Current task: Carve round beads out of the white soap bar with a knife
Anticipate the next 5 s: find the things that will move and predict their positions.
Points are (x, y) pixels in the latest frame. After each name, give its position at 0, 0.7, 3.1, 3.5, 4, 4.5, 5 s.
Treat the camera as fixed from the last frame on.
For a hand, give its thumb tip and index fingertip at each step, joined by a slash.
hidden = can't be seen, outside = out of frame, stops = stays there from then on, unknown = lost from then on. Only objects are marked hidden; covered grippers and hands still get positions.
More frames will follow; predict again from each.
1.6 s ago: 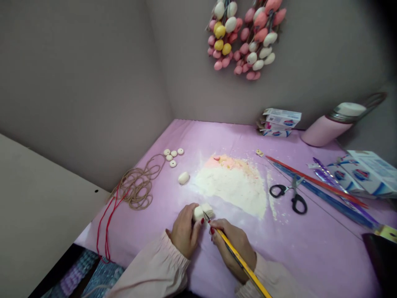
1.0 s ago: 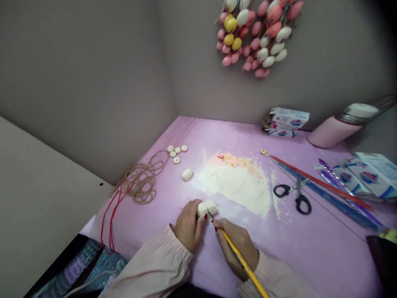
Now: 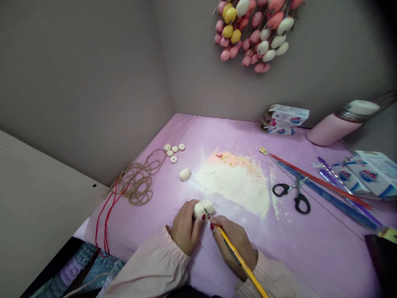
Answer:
white soap piece with a cut groove: (204, 209) (196, 206) hidden (192, 194) stops
yellow and black craft knife: (238, 256) (265, 267) (263, 251) (225, 258) (211, 228) (210, 218) (204, 228)
left hand: (203, 217)/(202, 205) (195, 211)/(194, 199) unknown
right hand: (218, 232)/(211, 225) (235, 232)/(232, 227) (244, 219)/(241, 214) (210, 223)/(208, 217) (200, 210)/(197, 204) (201, 205)/(197, 203) (196, 214)/(193, 214)

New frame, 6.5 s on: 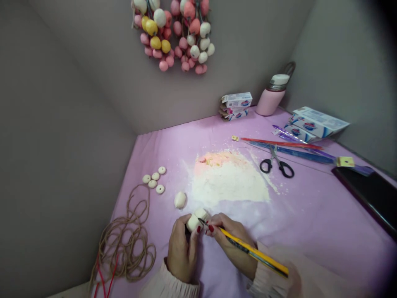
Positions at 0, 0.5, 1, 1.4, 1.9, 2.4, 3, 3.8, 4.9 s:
white soap piece with a cut groove: (197, 219) (197, 219) (199, 219) (203, 223) (204, 222) (202, 221) (201, 225) (200, 231) (197, 201)
yellow and black craft knife: (242, 246) (236, 255) (237, 258) (242, 260) (240, 255) (251, 262) (245, 267) (248, 271) (249, 212)
left hand: (197, 230)/(194, 219) (197, 230)/(195, 219) (198, 231)/(196, 218) (201, 237)/(201, 222) (200, 237)/(201, 221) (200, 236)/(199, 221) (200, 236)/(198, 222) (203, 239)/(198, 225) (191, 203)/(198, 199)
right hand: (212, 228)/(209, 231) (210, 232)/(207, 234) (211, 233)/(207, 235) (220, 240)/(218, 245) (220, 238)/(217, 245) (223, 238)/(220, 242) (216, 241)/(215, 245) (221, 251)/(218, 252) (240, 221)/(229, 195)

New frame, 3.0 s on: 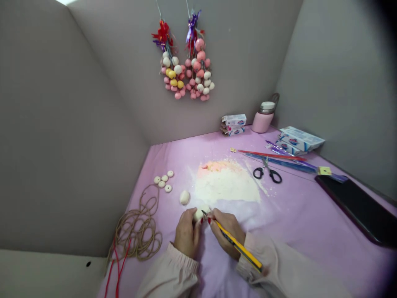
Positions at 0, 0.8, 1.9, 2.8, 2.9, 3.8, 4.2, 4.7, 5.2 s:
white soap piece with a cut groove: (201, 214) (200, 218) (198, 193) (210, 203) (209, 203) (199, 200) (200, 202) stops
yellow and black craft knife: (232, 239) (234, 242) (236, 198) (225, 208) (226, 210) (216, 209) stops
left hand: (200, 221)/(199, 211) (202, 224)/(198, 213) (194, 193)/(199, 192) (212, 210)/(215, 208) (213, 212)/(214, 209) (203, 206)/(204, 200) (204, 208)/(204, 204) (204, 209)/(205, 205) (206, 209)/(206, 202)
right hand: (211, 221)/(211, 224) (214, 227)/(213, 228) (228, 203)/(222, 187) (212, 205)/(211, 202) (211, 207)/(210, 201) (216, 210)/(215, 214) (216, 210)/(215, 214) (217, 211)/(214, 213) (219, 210)/(214, 210)

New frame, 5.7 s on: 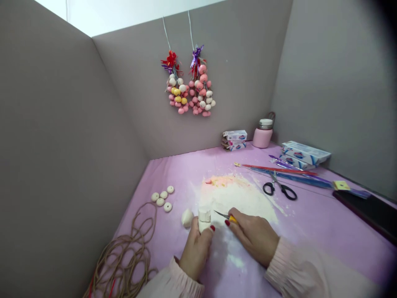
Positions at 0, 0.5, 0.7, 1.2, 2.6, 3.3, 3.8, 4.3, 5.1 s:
yellow and black craft knife: (234, 219) (226, 229) (227, 229) (231, 222) (231, 228) (229, 229) (229, 224) (227, 231) (227, 229)
right hand: (232, 221)/(231, 223) (226, 229)/(227, 236) (226, 230)/(227, 232) (229, 225)/(229, 231) (230, 229)/(230, 237) (228, 231)/(226, 231) (230, 224)/(234, 236) (227, 231)/(229, 238) (226, 230)/(229, 238)

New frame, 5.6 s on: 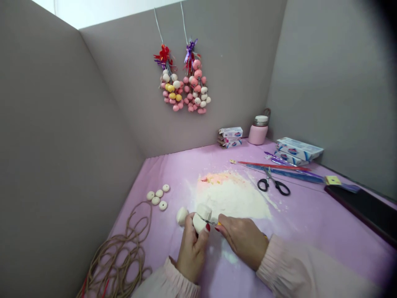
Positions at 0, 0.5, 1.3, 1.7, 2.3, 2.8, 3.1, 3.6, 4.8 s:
white soap piece with a cut groove: (202, 218) (197, 215) (198, 216) (191, 213) (198, 217) (200, 217) (196, 214) (199, 217) (203, 220)
yellow and black craft knife: (220, 224) (229, 214) (218, 224) (230, 215) (217, 225) (218, 225) (225, 218) (217, 225) (222, 224)
left hand: (207, 225)/(205, 218) (200, 220)/(201, 219) (203, 222)/(201, 216) (195, 218)/(197, 220) (204, 224)/(198, 215) (203, 222)/(203, 220) (199, 220)/(199, 219) (205, 224)/(198, 215) (202, 220)/(204, 233)
right hand: (217, 226)/(222, 230) (225, 218)/(230, 224) (216, 224)/(221, 230) (228, 218)/(232, 224) (215, 226)/(220, 231) (215, 226)/(221, 229) (223, 220)/(228, 224) (215, 226)/(220, 230) (219, 225)/(225, 228)

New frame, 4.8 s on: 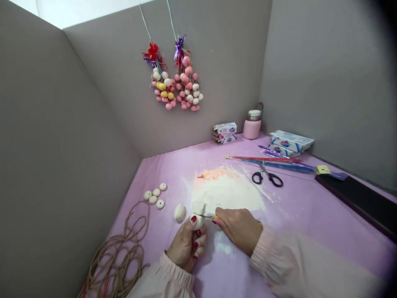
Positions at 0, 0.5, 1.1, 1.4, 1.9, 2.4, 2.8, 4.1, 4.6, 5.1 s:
yellow and black craft knife: (217, 218) (226, 211) (214, 220) (213, 219) (214, 221) (216, 219) (216, 220) (218, 220) (222, 210) (217, 219)
left hand: (197, 215)/(200, 227) (194, 215)/(199, 222) (205, 222)/(196, 213) (201, 220)/(196, 214) (199, 220)/(191, 214) (203, 221)/(200, 216) (201, 220)/(202, 223) (204, 221)/(206, 222) (192, 217)/(199, 226) unknown
right hand: (215, 219)/(221, 221) (222, 213)/(226, 218) (211, 221)/(217, 225) (209, 220)/(215, 224) (211, 221)/(217, 225) (213, 221)/(220, 224) (213, 222)/(219, 224) (215, 223)/(220, 227) (220, 213)/(226, 215) (214, 223)/(219, 226)

